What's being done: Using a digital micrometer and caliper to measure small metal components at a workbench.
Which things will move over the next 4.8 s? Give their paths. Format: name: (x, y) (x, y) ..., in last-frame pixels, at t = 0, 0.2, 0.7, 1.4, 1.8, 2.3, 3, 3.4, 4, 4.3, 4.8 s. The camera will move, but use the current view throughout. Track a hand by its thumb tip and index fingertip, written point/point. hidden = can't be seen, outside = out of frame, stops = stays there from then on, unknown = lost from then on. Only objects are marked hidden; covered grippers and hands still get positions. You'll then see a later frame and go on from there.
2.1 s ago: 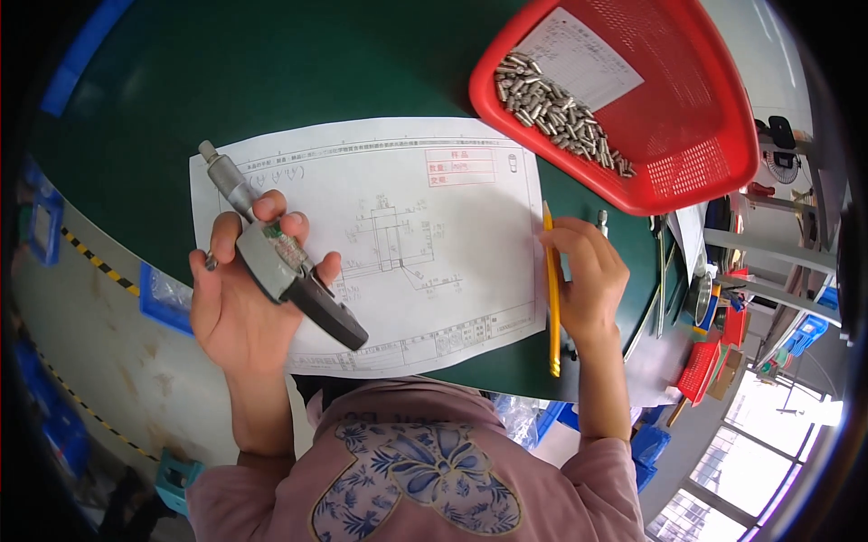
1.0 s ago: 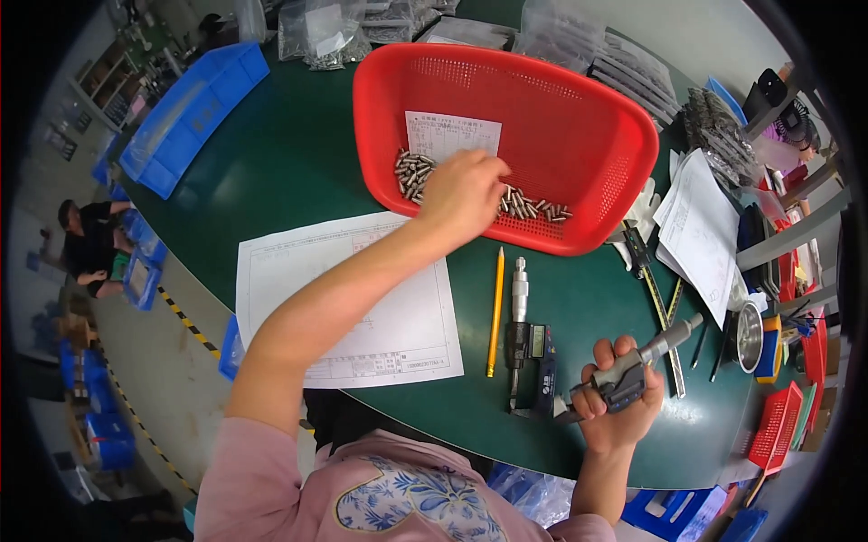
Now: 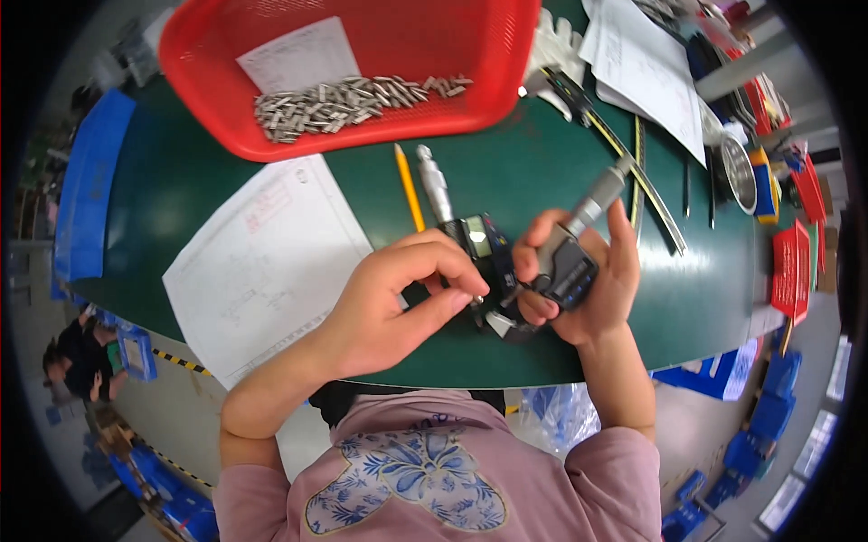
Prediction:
gray digital micrometer: (562, 267) (563, 274) (561, 280) (556, 277) (554, 282) (552, 278) (550, 280) (553, 279) (561, 278) (551, 279) (559, 283)
small steel pin: (476, 298) (486, 310) (488, 316) (487, 317) (484, 322) (486, 322) (481, 321) (481, 320) hidden hidden hidden
left hand: (460, 291)/(470, 279) (477, 313)/(484, 298) (480, 319)/(483, 302) (475, 318)/(478, 299) (476, 320)/(474, 301) (474, 323)/(481, 307) (471, 322)/(472, 299) (470, 324)/(477, 302) (410, 174)/(411, 163) (419, 95)/(418, 83) (471, 147)/(471, 133)
right hand: (631, 199)/(542, 236) (611, 204)/(540, 239) (617, 208)/(536, 247) (610, 203)/(523, 240) (611, 204)/(521, 254) (601, 204)/(519, 242) (602, 205)/(511, 247) (605, 206)/(521, 249) (613, 214)/(529, 245) (607, 214)/(520, 248) (618, 220)/(524, 248)

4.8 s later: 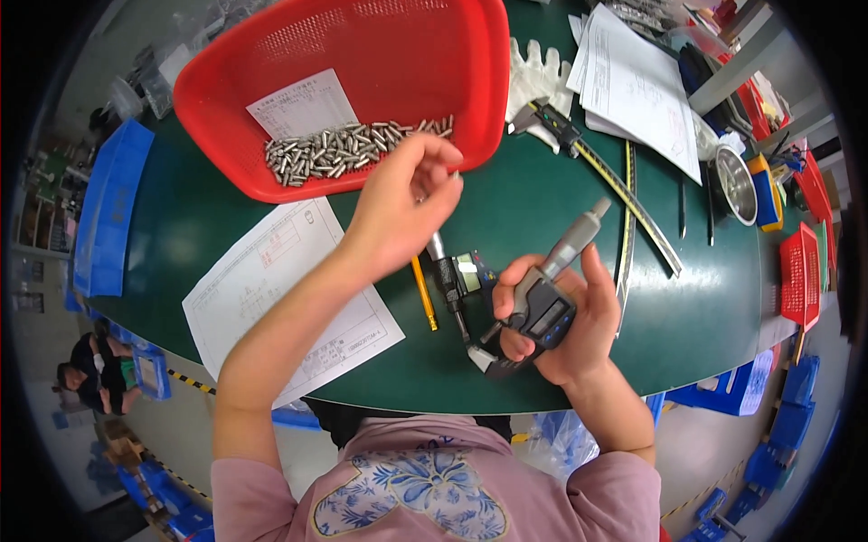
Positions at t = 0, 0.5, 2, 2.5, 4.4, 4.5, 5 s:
small steel pin: (454, 175) (471, 330) (472, 339) (471, 341) hidden hidden hidden
left hand: (454, 183)/(454, 169) (465, 335)/(469, 313) (465, 338)/(464, 318) (464, 345)/(466, 323) (394, 141)/(397, 130) (428, 125)/(428, 117) (429, 132)/(436, 124)
right hand: (599, 242)/(505, 277) (593, 239)/(519, 265) (598, 232)/(511, 274) (585, 229)/(503, 267) (591, 238)/(510, 267) stops

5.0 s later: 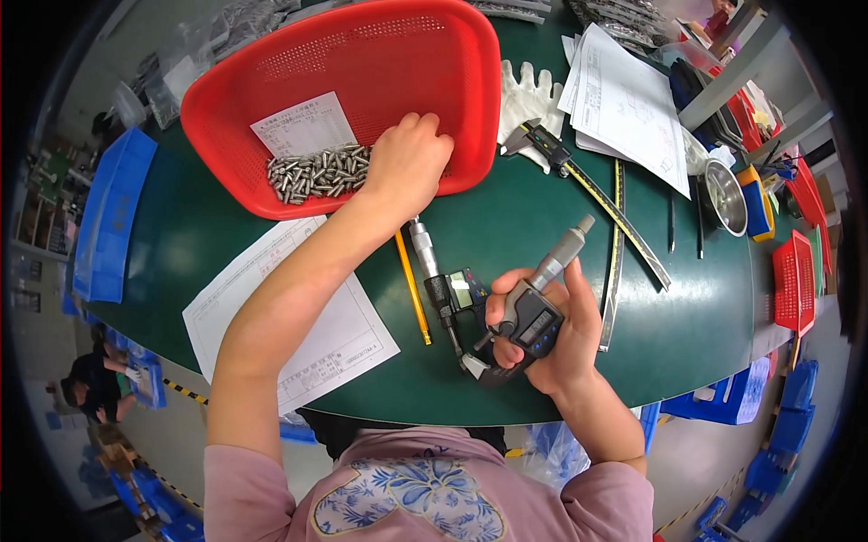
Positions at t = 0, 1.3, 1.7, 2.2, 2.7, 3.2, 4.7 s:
gray digital micrometer: (530, 318) (540, 316) (535, 315) (534, 318) (535, 316) (534, 317) (547, 311)
left hand: (428, 155)/(434, 147) (462, 345)/(465, 323) (461, 344)/(461, 324) (460, 345)/(461, 326) (459, 352)/(461, 332) (458, 354)/(462, 326) (465, 334)/(468, 315)
right hand: (583, 256)/(500, 287) (602, 254)/(518, 282) (593, 252)/(510, 281) (594, 250)/(511, 286) (586, 249)/(506, 281) (588, 249)/(508, 287) (601, 257)/(527, 273)

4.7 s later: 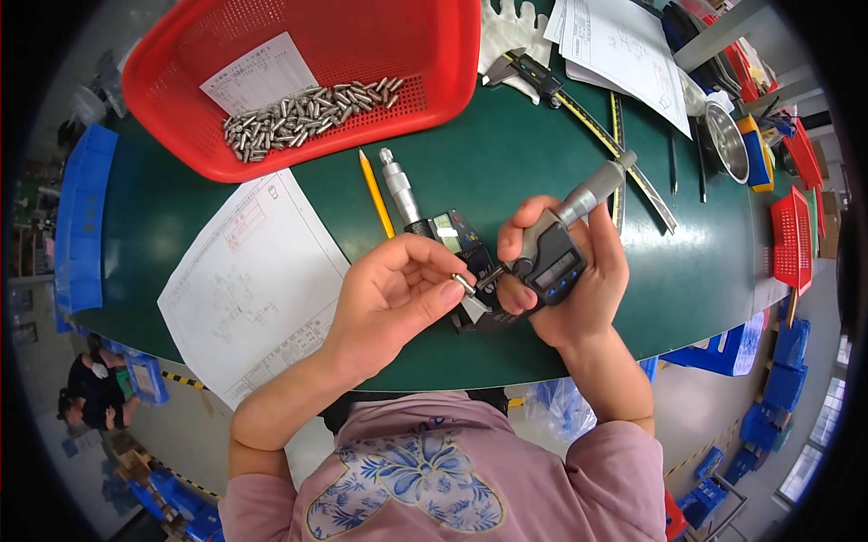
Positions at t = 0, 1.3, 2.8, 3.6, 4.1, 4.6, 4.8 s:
left hand: (458, 290)/(459, 267) (455, 299)/(457, 281) (442, 271)/(441, 253) (399, 97)/(398, 91) (459, 293)/(459, 273) (458, 297)/(458, 274) (450, 294)/(451, 275)
right hand: (608, 196)/(526, 215) (601, 187)/(511, 222) (598, 194)/(509, 223) (599, 200)/(505, 231) (599, 195)/(520, 217) (607, 194)/(516, 226) (603, 190)/(508, 225)

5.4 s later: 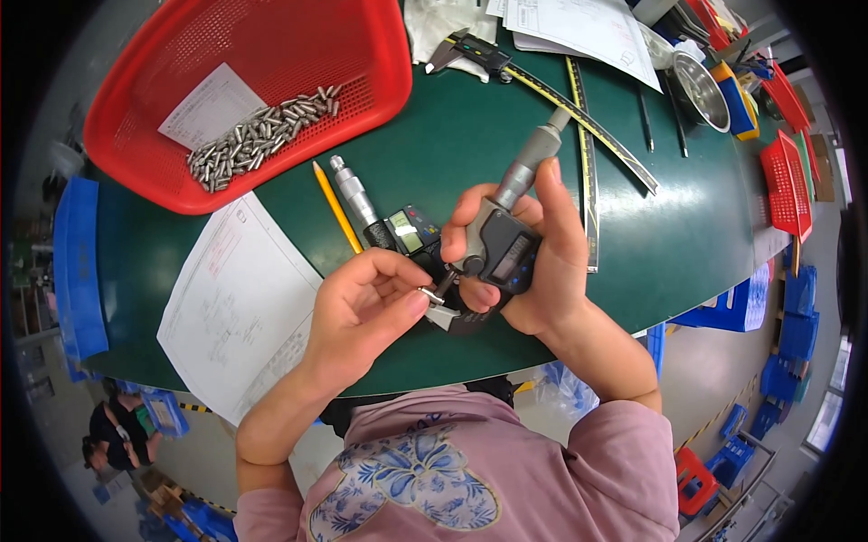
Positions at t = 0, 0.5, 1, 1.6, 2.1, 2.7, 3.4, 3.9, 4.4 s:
small steel pin: (431, 295) (429, 298) (429, 297) (326, 108) hidden hidden hidden hidden hidden
left hand: (424, 296)/(423, 275) (418, 300)/(415, 279) (419, 303)/(418, 277) (333, 115)/(324, 105) (207, 167)/(209, 161) (214, 174)/(215, 171) (415, 315)/(419, 301) stops
right hand: (559, 155)/(465, 215) (545, 161)/(453, 211) (552, 154)/(464, 212) (563, 164)/(462, 214) (563, 164)/(470, 207) (562, 169)/(472, 214) (532, 168)/(450, 222) (534, 162)/(449, 223) (535, 163)/(443, 222)

